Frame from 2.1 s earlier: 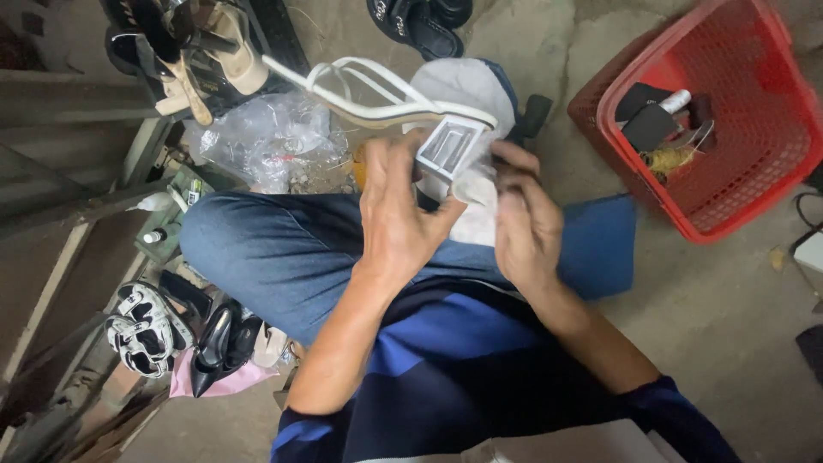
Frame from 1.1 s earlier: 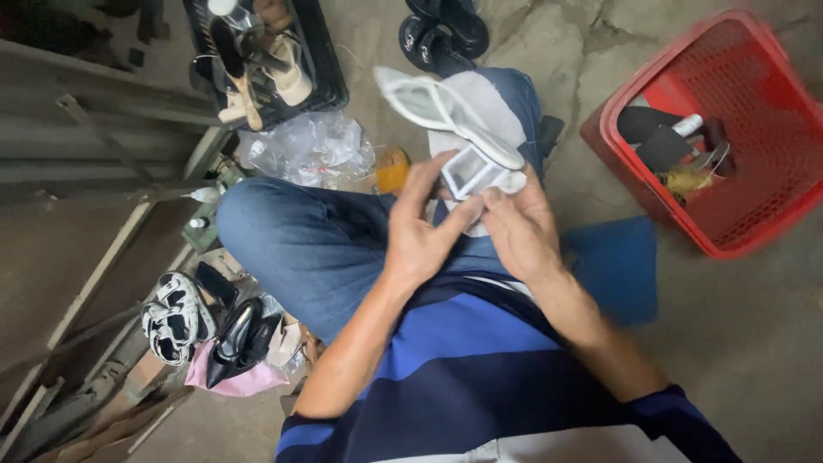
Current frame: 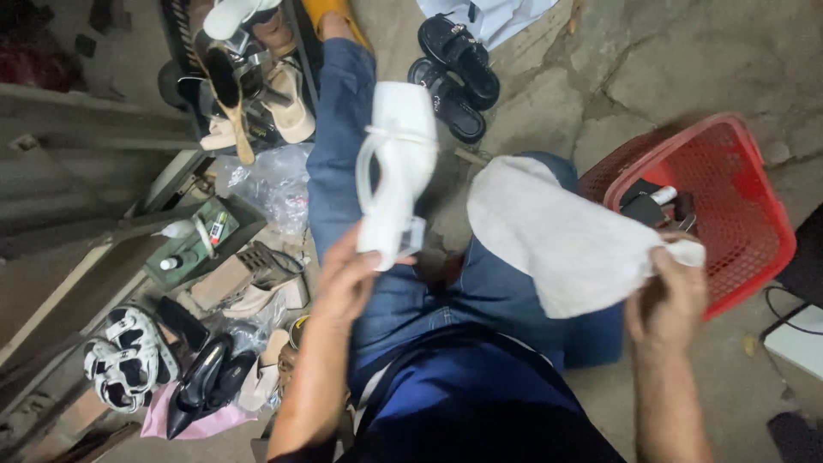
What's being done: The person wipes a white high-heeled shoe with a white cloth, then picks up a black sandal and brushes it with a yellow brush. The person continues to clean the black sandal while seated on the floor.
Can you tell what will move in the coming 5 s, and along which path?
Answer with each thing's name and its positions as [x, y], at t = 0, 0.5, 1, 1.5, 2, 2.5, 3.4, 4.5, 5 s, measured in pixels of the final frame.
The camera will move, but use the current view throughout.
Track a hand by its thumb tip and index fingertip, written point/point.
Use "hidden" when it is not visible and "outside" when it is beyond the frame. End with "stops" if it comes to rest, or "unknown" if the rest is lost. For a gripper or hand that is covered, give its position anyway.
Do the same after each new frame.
white high-heeled shoe: [399, 167] [158, 22] [156, 14] outside stops
white cloth: [566, 238] [527, 221] [527, 221] [527, 221] [527, 221] [485, 228] [608, 246] stops
black two-strap sandal: [459, 59] [459, 59] [459, 59] [472, 62] [504, 49] [556, 184] [553, 197] [557, 188] [596, 168]
yellow wooden brush: [229, 98] [229, 98] [229, 98] [229, 98] [229, 98] [229, 98] hidden [220, 92] [269, 168]
left hand: [382, 260]/[391, 218] [182, 70]/[174, 49] [149, 25]/[158, 29] [174, 29]/[181, 42] [344, 147]/[354, 151] [452, 201]/[455, 206] [283, 305]/[282, 300] [238, 141]/[194, 100] [276, 223]/[289, 219]
right hand: [652, 254]/[663, 241] [620, 205]/[609, 230] [530, 106]/[533, 98] [481, 100]/[499, 64] [518, 100]/[545, 55] [554, 255]/[624, 222] [576, 230]/[573, 216] [586, 233]/[555, 202] [647, 222]/[591, 194]

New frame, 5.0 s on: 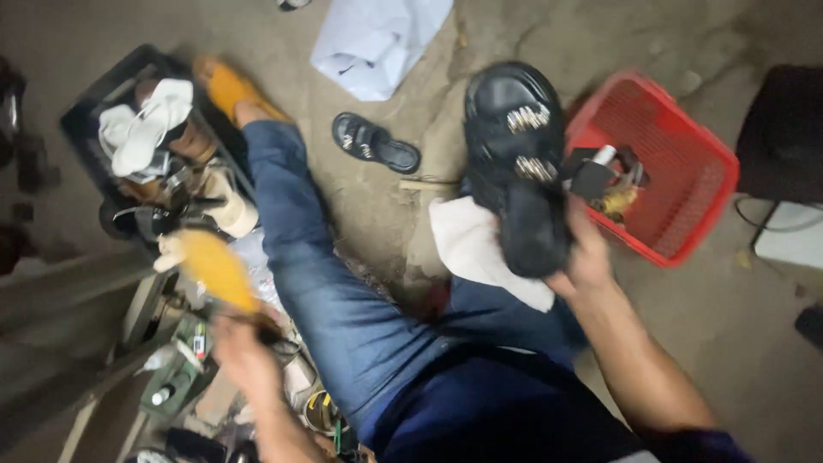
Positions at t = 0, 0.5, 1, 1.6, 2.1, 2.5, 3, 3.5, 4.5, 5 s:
black two-strap sandal: [517, 165] [501, 144] [461, 179] [455, 182] [460, 181] [456, 174] [447, 166] [510, 123] [489, 256] [485, 253]
yellow wooden brush: [219, 274] [457, 287] [444, 182] [418, 189] [462, 227] [445, 208] [450, 237] [499, 269] [411, 200] [431, 235]
left hand: [243, 323]/[255, 313] [445, 335]/[439, 296] [445, 249]/[435, 221] [427, 251]/[426, 227] [458, 277]/[450, 243] [441, 259]/[431, 227] [445, 276]/[436, 245] [484, 314]/[487, 283] [391, 261]/[394, 238] [407, 284]/[408, 259]
right hand: [576, 199]/[521, 190] [565, 166]/[514, 135] [502, 199]/[488, 172] [483, 198]/[472, 171] [502, 187]/[477, 169] [499, 183]/[474, 176] [500, 180]/[490, 171] [566, 140]/[529, 124] [535, 226]/[495, 239] [542, 209]/[475, 247]

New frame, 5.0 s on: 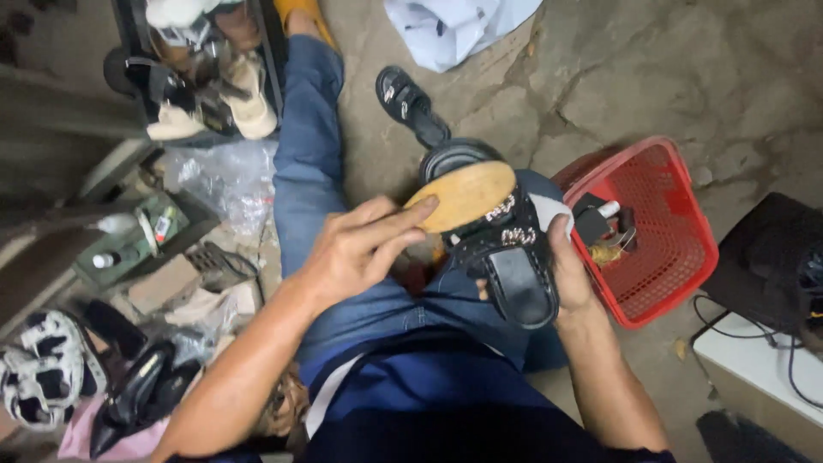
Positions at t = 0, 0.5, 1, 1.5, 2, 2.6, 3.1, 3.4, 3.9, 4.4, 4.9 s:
black two-strap sandal: [495, 238] [495, 210] [482, 172] [492, 164] [458, 188] [541, 163] [513, 184] [488, 193] [518, 199] [572, 195] [549, 254]
yellow wooden brush: [457, 199] [432, 150] [466, 222] [463, 212] [445, 196] [499, 226] [490, 211] [470, 198] [462, 227] [477, 229] [513, 238]
left hand: [419, 233]/[432, 209] [414, 203]/[406, 171] [438, 264]/[437, 239] [437, 259]/[442, 225] [429, 245]/[439, 258] [472, 266]/[480, 234] [463, 256]/[466, 229] [449, 237]/[456, 224] [448, 256]/[449, 231] [462, 254]/[466, 240] [497, 267]/[501, 227]
right hand: [564, 218]/[486, 231] [515, 221]/[477, 237] [506, 201]/[467, 212] [530, 200]/[490, 191] [493, 220]/[466, 202] [589, 187]/[547, 142] [553, 196]/[511, 178] [514, 208]/[500, 183] [594, 196]/[551, 162] [646, 207]/[623, 161] [560, 279]/[583, 255]

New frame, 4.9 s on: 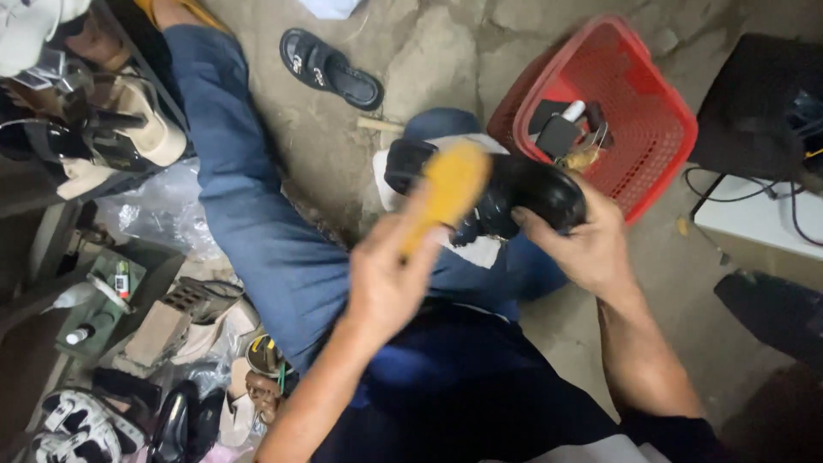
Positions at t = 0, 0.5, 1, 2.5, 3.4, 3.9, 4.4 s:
black two-strap sandal: [495, 193] [488, 220] [522, 221] [525, 191] [508, 181] [511, 177] [492, 154]
yellow wooden brush: [445, 193] [381, 194] [409, 182] [457, 161] [433, 163] [411, 167] [436, 219]
left hand: [439, 229]/[427, 185] [381, 221]/[368, 188] [409, 221]/[387, 185] [458, 209]/[453, 170] [420, 204]/[425, 190] [406, 202]/[394, 165] [427, 245]/[425, 209]
right hand: [514, 216]/[530, 183] [516, 241]/[522, 203] [540, 236]/[551, 201] [552, 219]/[563, 186] [559, 202]/[559, 196] [547, 213]/[594, 120] [586, 78]/[506, 78]

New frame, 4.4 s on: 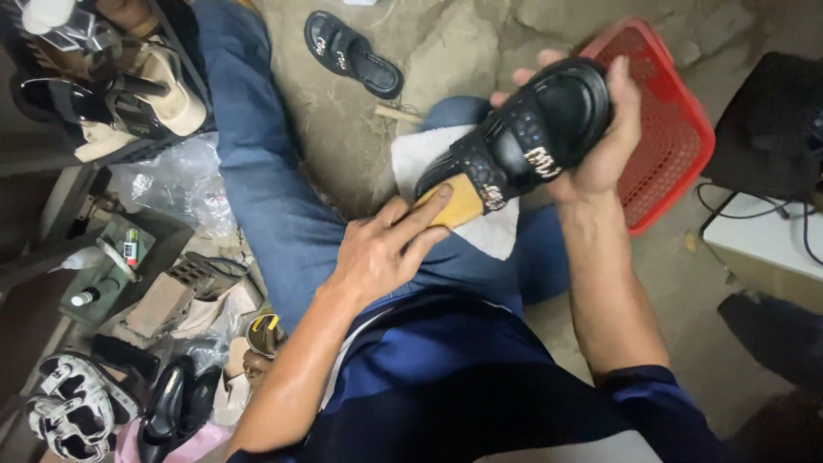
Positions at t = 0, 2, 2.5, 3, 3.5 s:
black two-strap sandal: [517, 139] hidden hidden [524, 190] [500, 203]
yellow wooden brush: [453, 203] hidden hidden [521, 220] [496, 230]
black smartphone: [122, 358] [110, 361] [237, 322] [241, 328] [247, 330]
left hand: [442, 230]/[443, 192] [143, 345]/[106, 377] [265, 308]/[218, 340] [271, 315]/[224, 350] [279, 320]/[231, 349]

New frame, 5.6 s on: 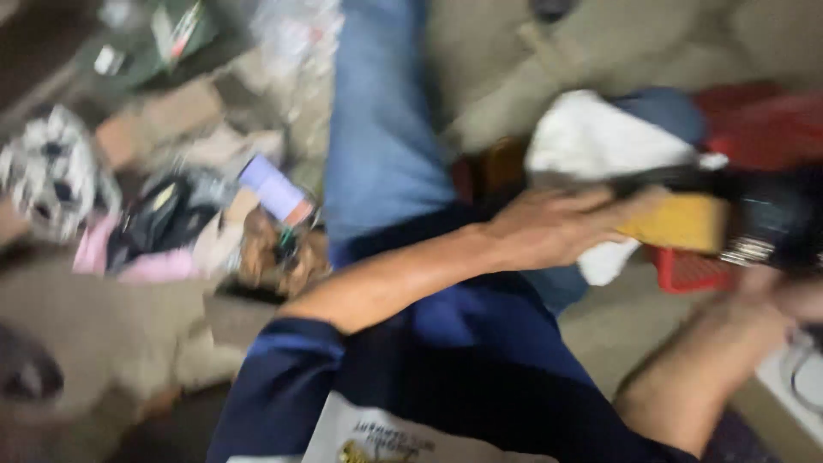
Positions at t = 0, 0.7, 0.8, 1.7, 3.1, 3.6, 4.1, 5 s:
black two-strap sandal: hidden outside outside [780, 230] [781, 189] [642, 222] [678, 227] [685, 193]
yellow wooden brush: [671, 221] [698, 232] [786, 227] [696, 158] [763, 108] [671, 178] [665, 148] [678, 190]
left hand: [604, 228]/[667, 199] [631, 253]/[674, 227] [687, 250]/[753, 230] [628, 197]/[667, 176] [670, 165]/[714, 80] [607, 228]/[621, 205] [571, 203]/[614, 205] [625, 227]/[645, 179]

